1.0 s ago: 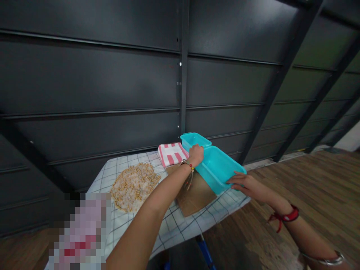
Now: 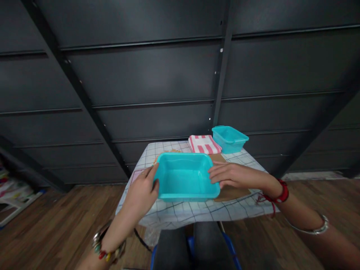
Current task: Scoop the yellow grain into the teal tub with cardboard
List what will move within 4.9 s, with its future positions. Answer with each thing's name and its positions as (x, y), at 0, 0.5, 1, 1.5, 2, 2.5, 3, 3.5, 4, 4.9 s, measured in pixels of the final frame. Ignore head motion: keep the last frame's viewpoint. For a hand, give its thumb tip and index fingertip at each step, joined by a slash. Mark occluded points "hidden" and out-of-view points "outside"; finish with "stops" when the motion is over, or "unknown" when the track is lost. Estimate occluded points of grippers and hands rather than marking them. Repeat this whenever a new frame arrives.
teal plastic tub: (186, 178) (183, 187) (184, 187) (185, 218) (187, 268) (188, 263) (187, 262) (185, 259) (182, 260) (179, 264)
left hand: (156, 178)/(159, 163) (157, 189)/(158, 173) (155, 187)/(160, 171) (148, 214)/(155, 190) (142, 262)/(153, 231) (148, 260)/(159, 232) (145, 269)/(161, 230) (151, 244)/(159, 219) (148, 234)/(165, 214) (156, 225)/(165, 211)
right hand: (217, 189)/(209, 190) (210, 185)/(199, 169) (206, 180)/(198, 168) (219, 202)/(206, 183) (227, 250)/(207, 217) (220, 250)/(206, 220) (219, 253)/(206, 223) (217, 248)/(205, 223) (210, 239)/(200, 219) (197, 224)/(187, 212)

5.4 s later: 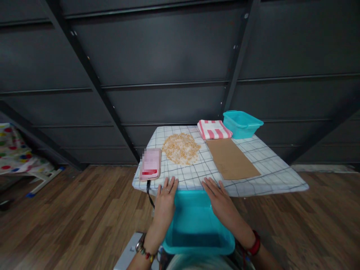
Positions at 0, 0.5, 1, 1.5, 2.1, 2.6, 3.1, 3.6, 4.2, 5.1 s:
left hand: (166, 195)/(178, 180) (167, 200)/(172, 181) (174, 190)/(179, 180) (175, 191)/(180, 179) (174, 191)/(179, 180) (170, 193)/(177, 179) (169, 193)/(175, 180) (168, 193)/(174, 180) (168, 193)/(174, 180) (172, 192)/(179, 178)
right hand: (217, 195)/(200, 182) (221, 203)/(203, 187) (217, 196)/(202, 182) (209, 183)/(201, 173) (212, 183)/(205, 172) (203, 191)/(195, 180) (201, 192)/(193, 180) (199, 193)/(193, 180) (193, 194)/(186, 181) (193, 192)/(186, 182)

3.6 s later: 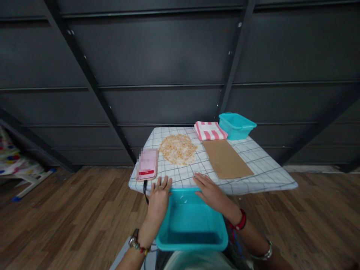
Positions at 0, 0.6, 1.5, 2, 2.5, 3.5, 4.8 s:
left hand: (165, 191)/(172, 180) (165, 192)/(171, 179) (170, 191)/(176, 178) (168, 192)/(175, 178) (161, 199)/(170, 196) (162, 193)/(166, 187) (158, 196)/(164, 191)
right hand: (196, 191)/(190, 179) (190, 192)/(183, 180) (190, 191)/(183, 181) (190, 191)/(183, 181) (195, 193)/(184, 189) (193, 191)/(189, 189) (199, 188)/(193, 190)

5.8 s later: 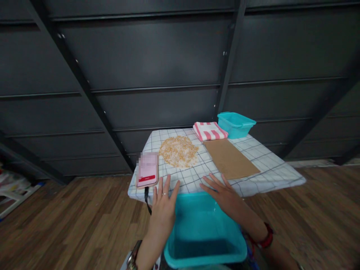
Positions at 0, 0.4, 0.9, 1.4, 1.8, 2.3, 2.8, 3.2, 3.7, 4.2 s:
left hand: (164, 201)/(178, 182) (174, 196)/(182, 184) (171, 199)/(176, 181) (170, 197)/(175, 182) (170, 197)/(175, 182) (170, 197)/(175, 182) (172, 197)/(175, 181) (173, 198)/(175, 181) (173, 197)/(175, 181) (178, 194)/(178, 178)
right hand: (216, 191)/(199, 187) (219, 192)/(199, 187) (204, 191)/(192, 186) (203, 196)/(190, 186) (204, 193)/(190, 186) (201, 196)/(190, 186) (203, 194)/(191, 185) (202, 195)/(191, 185) (197, 198)/(189, 183) (196, 198)/(189, 183)

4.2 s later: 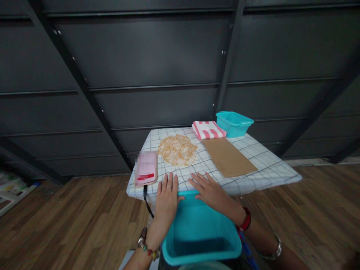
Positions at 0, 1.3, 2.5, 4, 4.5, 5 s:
left hand: (177, 192)/(177, 176) (169, 193)/(174, 177) (173, 200)/(175, 177) (170, 197)/(176, 176) (168, 199)/(176, 177) (170, 196)/(177, 178)
right hand: (195, 196)/(188, 181) (198, 193)/(191, 178) (196, 194)/(188, 182) outside/(228, 261) outside/(231, 264) (200, 195)/(193, 181)

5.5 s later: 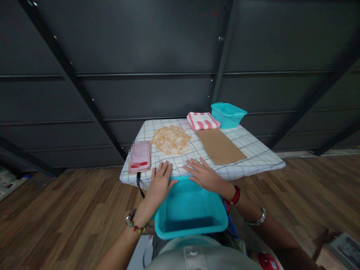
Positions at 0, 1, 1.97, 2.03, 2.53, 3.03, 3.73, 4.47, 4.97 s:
brown cardboard sheet: (220, 146) (220, 146) (218, 145) (218, 145) (223, 137) (227, 145) (226, 147) (225, 146) (229, 143)
right hand: (189, 178)/(183, 169) (187, 178)/(181, 167) (206, 149)/(207, 144) (204, 150)/(205, 144) (208, 143)/(210, 137) (212, 147)/(209, 145) (196, 180)/(186, 164) (214, 152)/(214, 143) (212, 151)/(212, 144)

